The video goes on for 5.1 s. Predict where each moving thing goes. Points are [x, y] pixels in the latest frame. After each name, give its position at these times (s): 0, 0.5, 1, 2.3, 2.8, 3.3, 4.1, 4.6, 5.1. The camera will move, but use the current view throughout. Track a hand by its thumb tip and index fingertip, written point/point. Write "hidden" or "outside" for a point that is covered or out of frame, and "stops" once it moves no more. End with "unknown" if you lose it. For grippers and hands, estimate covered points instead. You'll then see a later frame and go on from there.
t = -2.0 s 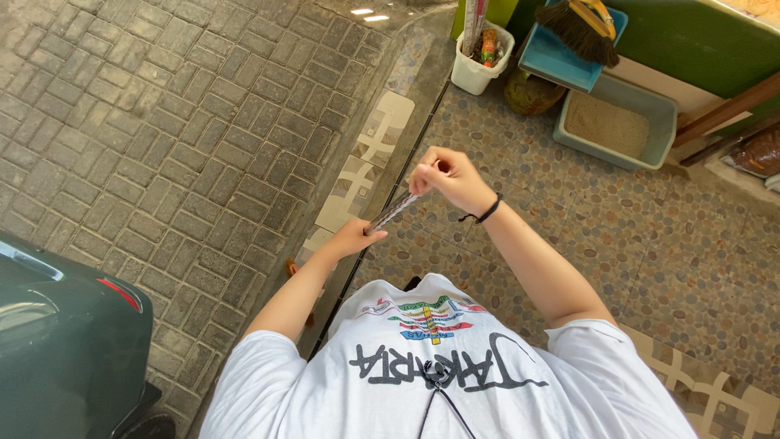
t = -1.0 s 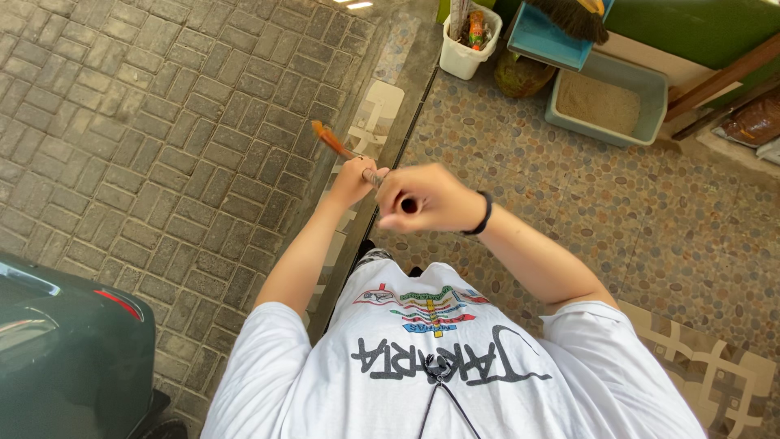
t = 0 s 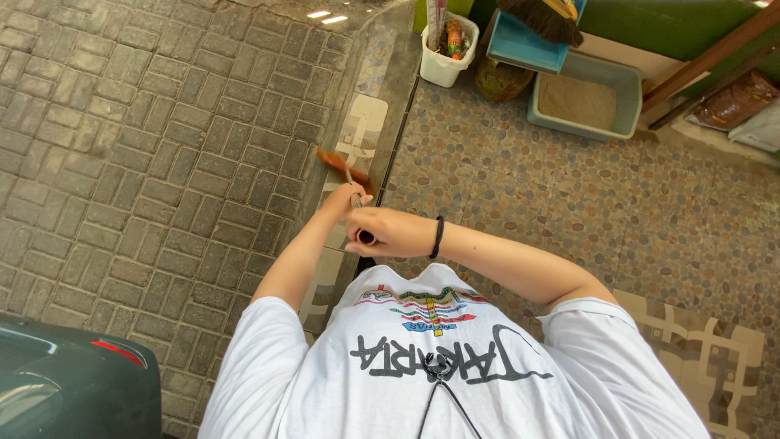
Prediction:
broom with orange head and silver handle: [356, 200] [375, 178] [373, 205] [376, 215] [378, 201] [402, 175] [429, 213] [472, 232] [470, 244]
left hand: [370, 199]/[362, 200] [389, 179]/[376, 181] [381, 215]/[370, 215] [383, 222]/[367, 225] [389, 206]/[384, 203] [414, 171]/[408, 169] [442, 190]/[440, 184] [439, 189]/[433, 190] [493, 263]/[483, 260]
right hand: [351, 252]/[357, 238] [405, 179]/[412, 175] [397, 154]/[402, 160] [415, 136]/[421, 146] [377, 238]/[383, 229] [416, 219]/[423, 201] [421, 229]/[427, 223] [471, 243]/[478, 240] [448, 246]/[447, 245]

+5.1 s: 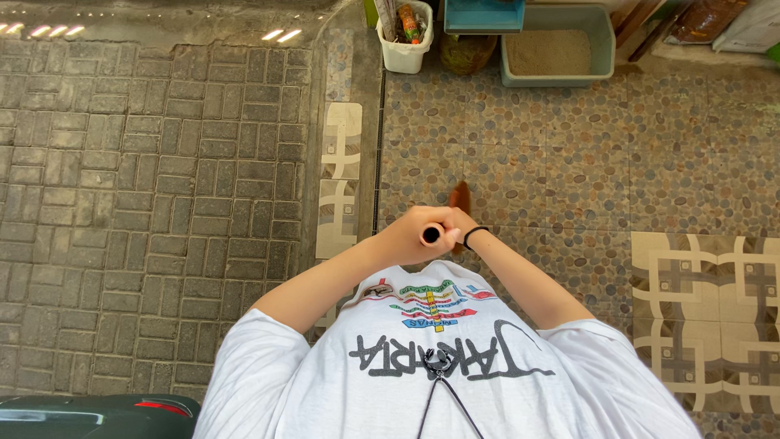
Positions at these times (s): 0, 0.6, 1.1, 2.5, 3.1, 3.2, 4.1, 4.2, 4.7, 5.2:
broom with orange head and silver handle: [444, 222] [411, 195] [441, 223] [420, 187] [457, 194] [449, 193] [449, 165] [466, 171] [457, 177] [406, 152]
left hand: [455, 235]/[445, 235] [436, 225]/[407, 219] [409, 203]/[404, 212] [384, 175]/[379, 185] [460, 185]/[450, 194] [465, 190]/[454, 196] [425, 159]/[419, 165] [441, 161]/[439, 164] [471, 187]/[460, 190] [461, 199]/[441, 193]
right hand: [430, 228]/[429, 227] [410, 199]/[409, 186] [446, 231]/[451, 228] [429, 198]/[434, 193] [450, 207]/[451, 207] [434, 203]/[434, 202] [451, 177]/[457, 173] [468, 181]/[476, 179] [439, 184]/[443, 183] [397, 162]/[397, 155]

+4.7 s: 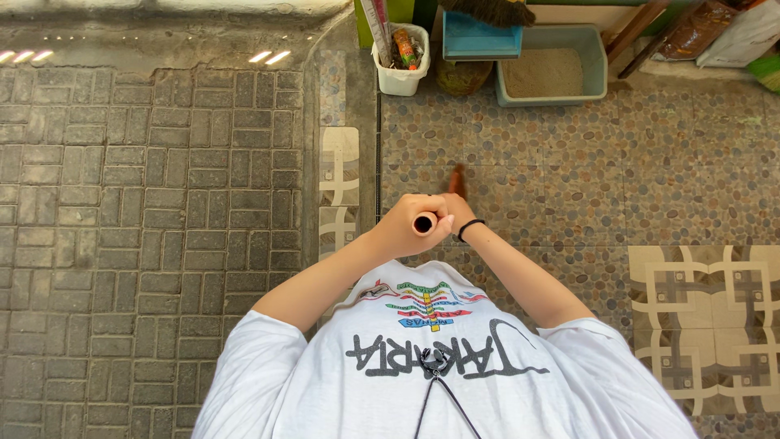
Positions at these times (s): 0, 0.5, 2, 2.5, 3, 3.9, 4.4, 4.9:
broom with orange head and silver handle: [440, 209] [386, 192] [392, 185] [440, 185] [455, 197] [427, 170] [448, 189] [384, 179]
left hand: [450, 222]/[440, 226] [438, 238]/[418, 233] [433, 234]/[409, 228] [403, 177]/[400, 184] [470, 214]/[453, 217] [396, 156]/[392, 167] [443, 182]/[434, 190] [458, 218]/[439, 210]
right hand: [427, 214]/[430, 213] [381, 199]/[380, 192] [383, 186]/[380, 177] [448, 194]/[453, 189] [443, 208]/[445, 204] [434, 180]/[440, 174] [442, 191]/[442, 190] [377, 184]/[378, 177]

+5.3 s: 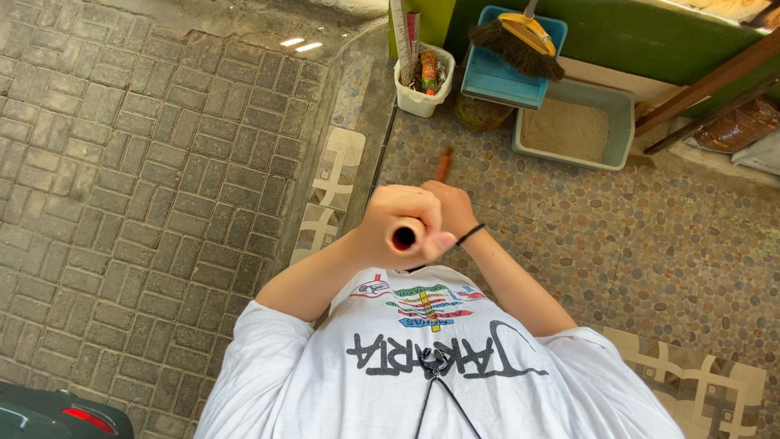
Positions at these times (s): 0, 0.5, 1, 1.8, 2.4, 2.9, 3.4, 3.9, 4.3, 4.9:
broom with orange head and silver handle: [427, 195] [475, 218] [428, 193] [368, 158] [284, 241] [263, 268] [266, 239] [254, 233] [247, 245] [274, 207]
left hand: [445, 236]/[421, 233] [460, 213]/[452, 216] [461, 213]/[445, 216] [341, 199]/[342, 162] [289, 255]/[281, 250] [279, 266]/[274, 272] [298, 225]/[296, 225] [297, 207]/[288, 211] [271, 248]/[262, 243] [301, 206]/[296, 199]
right hand: [416, 209]/[420, 200] [475, 222]/[480, 223] [473, 204]/[453, 213] [337, 169]/[338, 172] [318, 138]/[323, 148] [260, 220]/[268, 227] [218, 247]/[237, 244] [204, 301]/[230, 281] [244, 188]/[256, 196] [248, 195]/[263, 191]

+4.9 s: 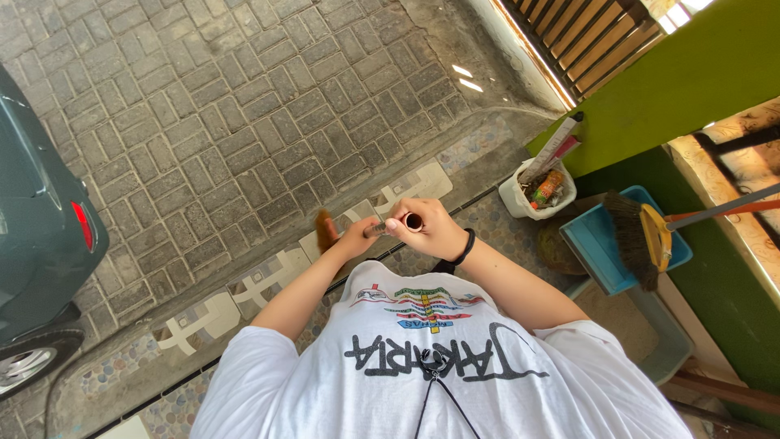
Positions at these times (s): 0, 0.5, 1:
broom with orange head and silver handle: [373, 229] [435, 192] [397, 196]
left hand: [379, 234]/[379, 226] [440, 199]/[440, 187] [388, 214]/[385, 203]
right hand: [389, 224]/[399, 226] [440, 230]/[456, 217] [476, 143]/[471, 151]

